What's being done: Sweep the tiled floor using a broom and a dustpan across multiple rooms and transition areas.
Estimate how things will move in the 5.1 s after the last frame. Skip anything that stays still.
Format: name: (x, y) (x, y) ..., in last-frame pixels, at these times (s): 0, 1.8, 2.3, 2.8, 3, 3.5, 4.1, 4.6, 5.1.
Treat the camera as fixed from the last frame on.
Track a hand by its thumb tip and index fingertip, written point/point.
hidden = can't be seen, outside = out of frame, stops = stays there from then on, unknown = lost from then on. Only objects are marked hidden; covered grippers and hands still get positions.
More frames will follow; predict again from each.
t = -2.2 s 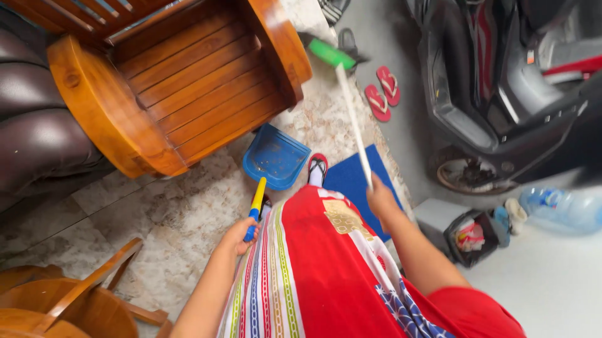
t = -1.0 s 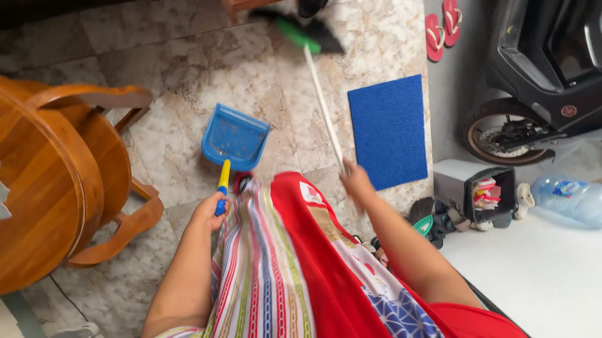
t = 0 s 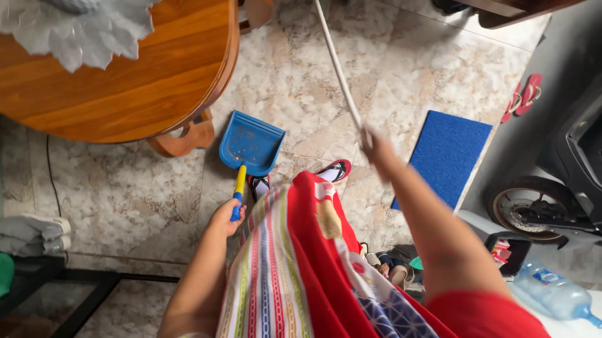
blue dustpan with yellow and blue handle: (251, 146) (213, 180) (208, 197) (219, 199) (222, 201) (243, 201) (265, 205) (255, 208) (227, 210)
green broom with white handle: (337, 64) (360, 144) (253, 228) (391, 196) (337, 204) (340, 276) (342, 283) (365, 300) (258, 277)
left hand: (239, 203)/(239, 203) (190, 233)/(194, 233) (186, 240)/(189, 238) (176, 247)/(178, 250) (180, 246)/(181, 248) (190, 240)/(191, 242) (203, 235)/(203, 236) (198, 238)/(197, 239) (184, 235)/(183, 235)
right hand: (367, 129)/(362, 140) (375, 194)/(375, 185) (292, 297)/(292, 276) (378, 224)/(385, 214) (333, 232)/(330, 237) (325, 330)/(336, 321) (320, 314)/(317, 308) outside/(345, 331) outside/(264, 335)

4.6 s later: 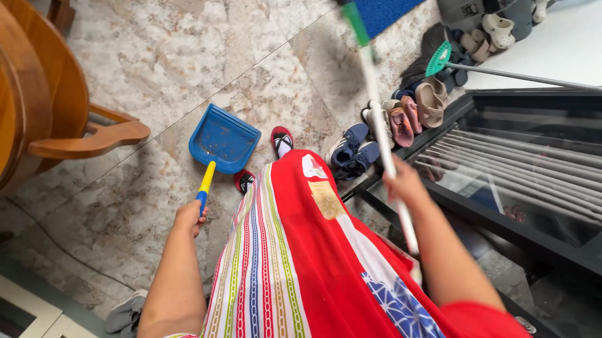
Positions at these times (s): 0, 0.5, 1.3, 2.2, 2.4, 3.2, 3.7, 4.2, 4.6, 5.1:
blue dustpan with yellow and blue handle: (224, 141) (203, 163) (197, 191) (196, 210) (198, 213) (206, 233) (203, 236) (213, 240) (221, 241) (226, 251)
green broom with white handle: (378, 115) (270, 185) (262, 163) (159, 125) (229, 142) (345, 137) (289, 252) (290, 263) (332, 254) (341, 257)
left hand: (200, 202)/(203, 205) (189, 211)/(192, 213) (200, 253)/(205, 251) (215, 270)/(220, 268) (212, 267)/(216, 265) (207, 291)/(211, 289) (201, 289)/(204, 289) (207, 287)/(209, 288) (214, 290)/(216, 291) (220, 298)/(221, 298)
right hand: (385, 178)/(387, 158) (324, 239)/(320, 223) (314, 198)/(314, 197) (235, 150)/(219, 137) (305, 167)/(286, 155) (357, 177)/(355, 166) (335, 307)/(329, 281) (320, 310)/(318, 287) (360, 323)/(359, 300) (369, 302)/(365, 276)

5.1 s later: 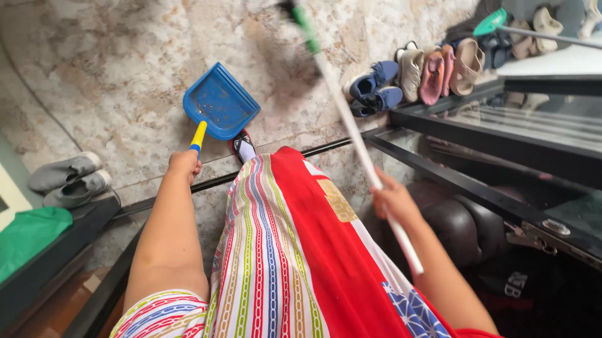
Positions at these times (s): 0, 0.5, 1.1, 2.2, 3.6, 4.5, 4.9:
blue dustpan with yellow and blue handle: (219, 103) (170, 145) (135, 160) (154, 148) (191, 177) (242, 138) (285, 119)
green broom with white handle: (354, 133) (267, 152) (236, 84) (42, 43) (143, 139) (119, 134) (189, 65)
left hand: (194, 154)/(194, 157) (170, 192)/(172, 193) (150, 206)/(154, 206) (202, 186)/(207, 183) (236, 188)/(241, 186) (297, 116)/(299, 110) (330, 88)/(330, 83)
right hand: (371, 189)/(372, 166) (311, 189)/(305, 172) (269, 129)/(264, 111) (108, 35)/(98, 25) (191, 94)/(175, 93) (131, 83)/(122, 90) outside/(170, 3)

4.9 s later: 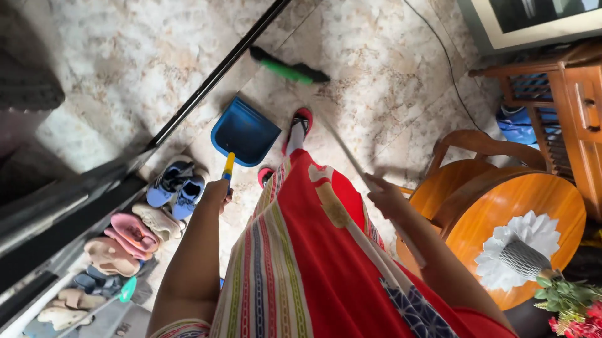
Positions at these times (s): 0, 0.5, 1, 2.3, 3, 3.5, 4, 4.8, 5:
blue dustpan with yellow and blue handle: (245, 133) (239, 162) (239, 181) (232, 191) (246, 172) (257, 187) (253, 195) (249, 218) (244, 231)
green broom with white handle: (340, 143) (304, 141) (256, 148) (328, 141) (368, 144) (362, 146) (340, 206) (332, 223) (317, 174)
left hand: (226, 183)/(229, 185) (231, 212)/(235, 214) (244, 233)/(248, 234) (242, 226)/(248, 231) (239, 214)/(244, 218) (248, 226)/(254, 228) (246, 234)/(252, 233) (249, 260)/(254, 262) (247, 279)/(251, 275)
right hand: (366, 192)/(363, 174) (342, 187)/(331, 165) (326, 175)/(304, 159) (387, 178)/(371, 153) (417, 190)/(409, 169) (390, 187)/(385, 168) (406, 253)/(397, 234) (384, 260)/(375, 240) (344, 205)/(335, 184)

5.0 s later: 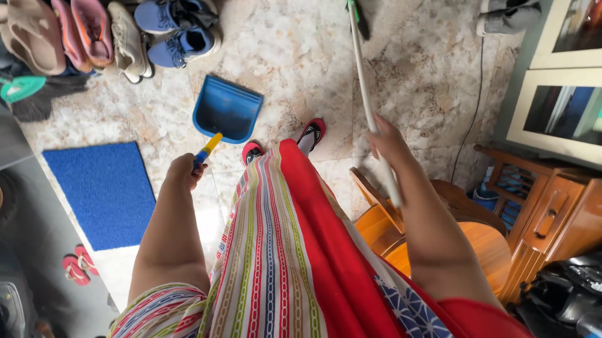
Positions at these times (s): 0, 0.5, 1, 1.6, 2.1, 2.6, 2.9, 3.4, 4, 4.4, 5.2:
blue dustpan with yellow and blue handle: (227, 111) (206, 123) (193, 132) (182, 137) (182, 147) (200, 138) (213, 135) (216, 157) (204, 187) (179, 215) (152, 233)
green broom with white handle: (364, 89) (286, 162) (293, 162) (230, 120) (301, 160) (337, 165) (277, 196) (409, 200) (334, 176) (270, 190) (254, 248)
left hand: (193, 158)/(199, 160) (179, 166)/(186, 169) (167, 184)/(172, 185) (165, 193)/(172, 194) (160, 201)/(165, 201) (165, 189)/(167, 192) (177, 181)/(181, 184) (175, 205)/(178, 207) (177, 241)/(182, 239) (157, 266)/(161, 263) (122, 279)/(126, 278)
right hand: (365, 137)/(369, 115) (334, 215)/(327, 193) (320, 198)/(319, 175) (270, 166)/(264, 146) (332, 228)/(336, 202) (349, 198)/(352, 188) (320, 263)/(322, 243) (389, 205)/(389, 215) (340, 208)/(347, 189) (283, 224)/(282, 208) (273, 292)/(281, 282)

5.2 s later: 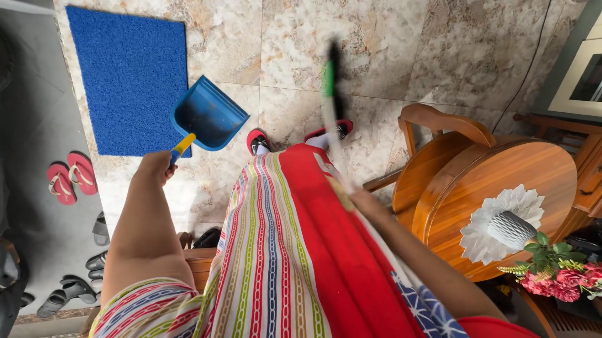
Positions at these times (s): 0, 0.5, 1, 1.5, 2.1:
blue dustpan with yellow and blue handle: (209, 115) (199, 111) (176, 126) (166, 144) (161, 147)
green broom with white handle: (334, 143) (329, 122) (229, 42) (239, 74) (151, 73)
left hand: (168, 159)/(169, 163) (164, 167)/(168, 171) (164, 202)/(171, 203) (162, 221)/(169, 221) (167, 220)/(173, 218)
right hand: (353, 190)/(356, 187) (364, 177)/(360, 161) (208, 113)/(213, 97) (268, 114)/(264, 92) (185, 92)/(178, 83)

